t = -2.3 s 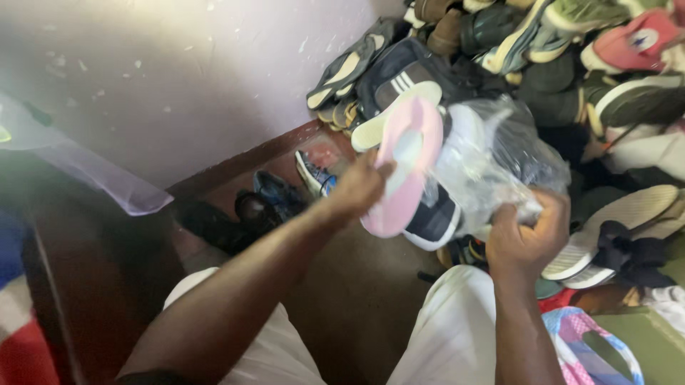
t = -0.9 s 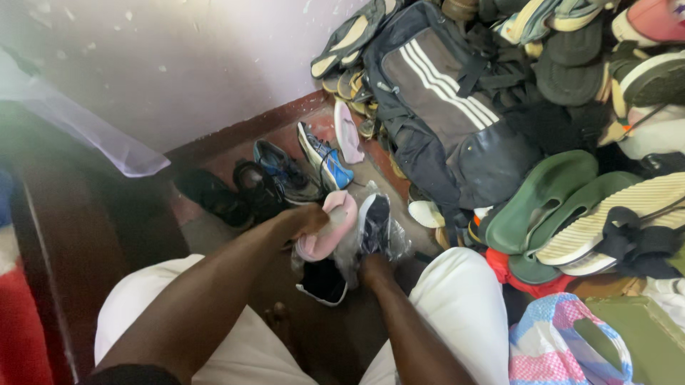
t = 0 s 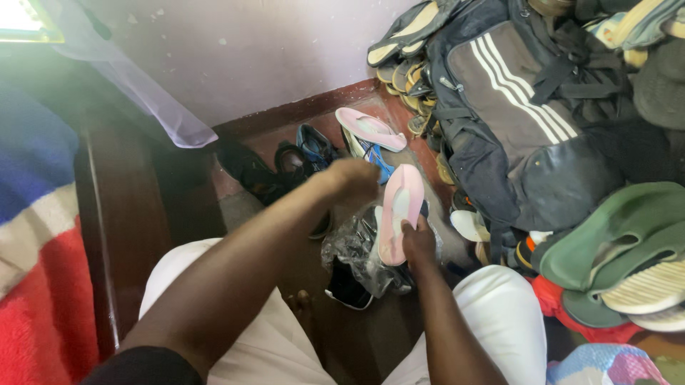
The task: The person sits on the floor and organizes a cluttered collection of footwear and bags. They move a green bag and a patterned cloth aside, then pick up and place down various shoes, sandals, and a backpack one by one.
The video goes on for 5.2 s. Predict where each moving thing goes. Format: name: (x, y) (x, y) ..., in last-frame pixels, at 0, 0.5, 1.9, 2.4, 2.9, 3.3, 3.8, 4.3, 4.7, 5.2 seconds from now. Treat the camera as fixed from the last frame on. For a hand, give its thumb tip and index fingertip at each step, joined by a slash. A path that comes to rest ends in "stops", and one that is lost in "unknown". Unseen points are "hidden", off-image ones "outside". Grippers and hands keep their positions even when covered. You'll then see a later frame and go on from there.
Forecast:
pink slip-on shoe: (400, 214) (368, 219) (388, 193) (380, 203) (345, 205) (258, 232) (227, 210) (248, 221) stops
pink slip-on shoe: (370, 128) (370, 128) (371, 115) (357, 134) (262, 205) (240, 225) (224, 234) (209, 234) stops
dark backpack with three white stripes: (524, 118) (524, 118) (524, 118) (524, 118) (524, 118) (524, 118) (524, 118) (524, 118) (524, 118) (517, 105)
left hand: (370, 192)/(366, 188) (340, 144)/(337, 158) (379, 130)/(378, 126) (340, 120)/(353, 125) (244, 204)/(249, 202) (215, 230)/(230, 223) (224, 241)/(237, 234) (263, 161)/(278, 145) (380, 161)/(381, 147) (386, 143)/(387, 127)
right hand: (403, 222)/(402, 215) (380, 237)/(385, 230) (385, 239)/(395, 233) (383, 236)/(392, 232) (366, 219)/(376, 213) (300, 242)/(303, 236) (276, 243)/(275, 231) (348, 195)/(354, 190) (391, 174)/(394, 171) (511, 169)/(542, 143)

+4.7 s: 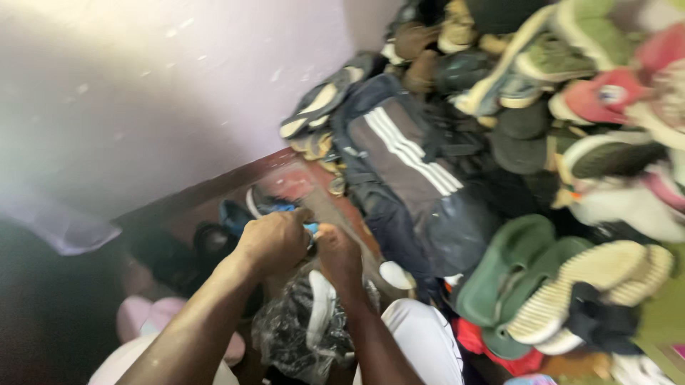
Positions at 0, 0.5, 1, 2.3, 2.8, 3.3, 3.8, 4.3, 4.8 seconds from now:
dark backpack with three white stripes: (412, 171) (420, 158) (403, 189) (310, 266) (316, 269) (294, 258) (319, 286) (432, 270) outside
left hand: (306, 230)/(306, 215) (308, 213)/(309, 196) (331, 184)/(340, 194) (296, 208)/(304, 194) (288, 247)/(299, 227) (264, 246)/(268, 228) (282, 251)/(288, 237) (351, 271)/(381, 233) (446, 292)/(451, 295)
right hand: (321, 235)/(325, 232) (423, 217)/(441, 192) (484, 250)/(506, 216) (382, 243)/(379, 230) (364, 257)/(349, 253) (357, 244)/(348, 233) (408, 262)/(368, 248) (503, 282)/(490, 225) outside

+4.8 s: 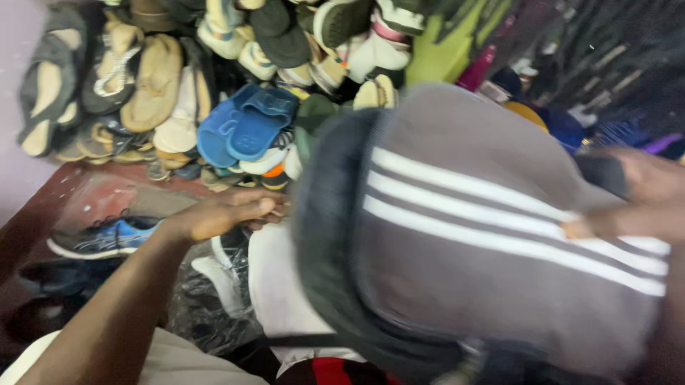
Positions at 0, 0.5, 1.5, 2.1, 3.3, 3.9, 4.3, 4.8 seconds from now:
dark backpack with three white stripes: (482, 235) (534, 278) (513, 248) hidden hidden hidden hidden hidden
pair of beige sandals with black straps: (375, 94) (375, 94) (356, 125) (236, 167) (167, 230) (165, 232) (163, 232) (155, 239)
black lace-up shoe: (75, 345) (75, 345) (75, 345) (75, 345) (75, 345) (110, 340) (107, 332) (117, 351)
left hand: (267, 206)/(282, 204) (287, 195)/(285, 186) (300, 172)/(306, 176) (238, 172)/(239, 165) (156, 332)/(145, 332) (94, 340)/(41, 351) (115, 321)/(113, 322) outside/(54, 355)
right hand: (569, 230)/(537, 202) (592, 270)/(597, 251) (361, 168)/(355, 145) (288, 188)/(291, 180) (189, 230)/(200, 229) (185, 232)/(205, 232) (179, 233)/(201, 233) (177, 238)/(192, 238)

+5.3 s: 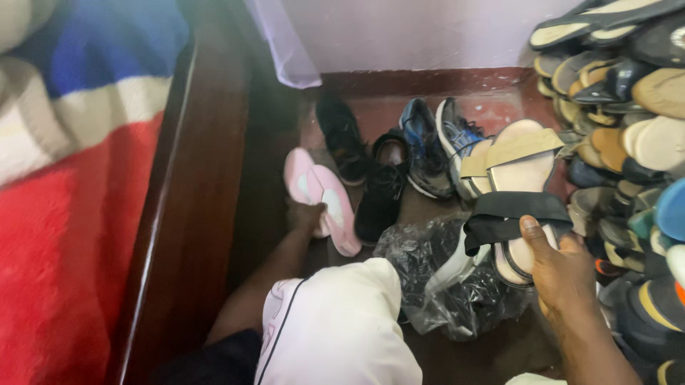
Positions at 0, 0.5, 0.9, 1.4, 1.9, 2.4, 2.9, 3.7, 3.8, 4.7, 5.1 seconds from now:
pink slip-on shoe: (336, 210) (293, 203) stops
pair of beige sandals with black straps: (516, 200) (498, 187) (496, 193) (494, 197) (467, 195) (451, 192) (459, 194) (528, 193) (546, 199) (584, 213) (579, 216)
black lace-up shoe: (382, 189) (382, 189) (389, 197) (342, 162) (316, 207) (366, 144) stops
black lace-up shoe: (342, 139) (342, 139) (342, 139) (342, 139) (342, 139) (348, 149) (378, 155) (406, 139) stops
blue and grey running sneaker: (425, 149) (425, 149) (425, 149) (425, 149) (425, 149) (425, 149) (425, 149) (425, 149) (425, 149) (446, 174) (454, 172)
left hand: (326, 206)/(301, 205) (353, 175)/(349, 155) (386, 185)/(390, 181) (301, 173)/(297, 164) (310, 205)/(300, 200) (356, 161)/(334, 152) (350, 157)/(352, 147) (430, 165)/(437, 155) (436, 170)/(447, 164) (437, 181)/(446, 153) (441, 161)/(444, 152)
right hand: (528, 219)/(531, 232) (510, 208)/(519, 231) (505, 213)/(518, 230) (500, 213)/(519, 243) (478, 210)/(484, 222) (464, 211)/(468, 221) (473, 214)/(472, 219) (534, 209)/(539, 233) (553, 212)/(552, 228) (595, 228)/(589, 234) (588, 228)/(584, 237)

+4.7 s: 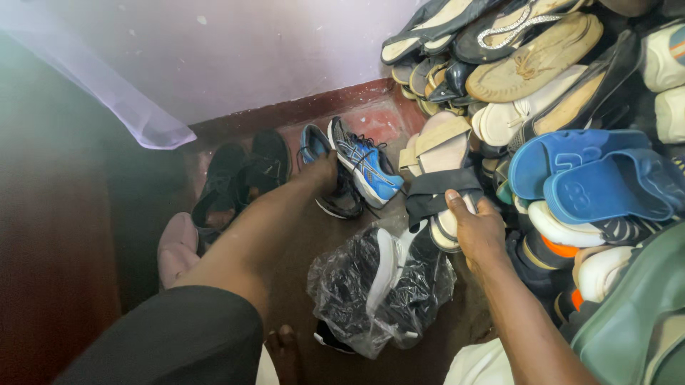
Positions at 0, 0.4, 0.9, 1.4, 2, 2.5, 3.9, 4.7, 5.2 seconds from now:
pair of beige sandals with black straps: (441, 182) (444, 179) (455, 185) (462, 183) (489, 158) (479, 160) (455, 156) (464, 165) (496, 177)
blue and grey running sneaker: (330, 176) (335, 173) (336, 199) (342, 172) (342, 172) (342, 172) (342, 172) (320, 144) (321, 162)
blue and grey running sneaker: (364, 161) (364, 161) (361, 166) (366, 160) (391, 135) (384, 118) (364, 126) (367, 133) (371, 156)
left hand: (330, 182)/(331, 154) (328, 163)/(330, 153) (326, 171)/(325, 170) (391, 201)/(380, 178) (401, 168)/(388, 156) (375, 134)/(370, 127) (342, 136)/(344, 120) (336, 156)/(328, 141) (360, 188)/(358, 167)
right hand: (449, 193)/(452, 198) (446, 195)/(450, 200) (452, 199)/(465, 209) (453, 201)/(457, 203) (463, 197)/(466, 201) (459, 195)/(464, 198) (451, 202)/(453, 208) (447, 193)/(451, 193) (456, 200)/(460, 200)

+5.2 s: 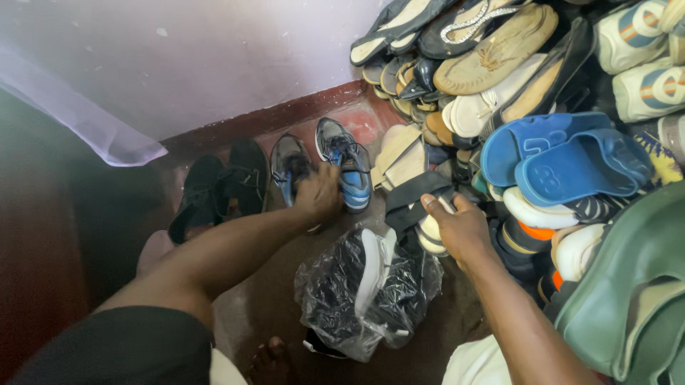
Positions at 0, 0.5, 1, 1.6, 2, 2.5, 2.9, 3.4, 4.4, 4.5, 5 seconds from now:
clear plastic bag with black-and-white sneakers: (368, 287) (368, 287) (368, 287) (371, 275) (381, 242) (366, 267) (384, 249) (371, 248) (374, 228) (371, 228) (384, 218)
pair of beige sandals with black straps: (413, 189) (401, 196) (387, 179) (343, 152) stops
blue and grey running sneaker: (294, 174) (294, 174) (288, 175) (273, 178) stops
blue and grey running sneaker: (344, 163) (340, 164) (325, 162) (303, 165) stops
left hand: (336, 195)/(333, 175) (349, 212)/(348, 185) (351, 204)/(339, 185) (339, 273)/(325, 273) (366, 203)/(358, 218) (332, 229)/(336, 228) (319, 263)/(344, 237) (349, 212)/(342, 205) (356, 178)/(354, 184) (356, 174)/(355, 166) (353, 214)/(357, 193)
right hand: (425, 198)/(431, 197) (423, 199)/(437, 199) (410, 185)/(420, 182) (396, 206)/(405, 212) (349, 299)/(380, 289) (361, 261)/(381, 260) (343, 290)/(359, 289) (338, 307)/(337, 291) (373, 204)/(399, 184) (372, 206)/(398, 181) (392, 186)/(407, 183)

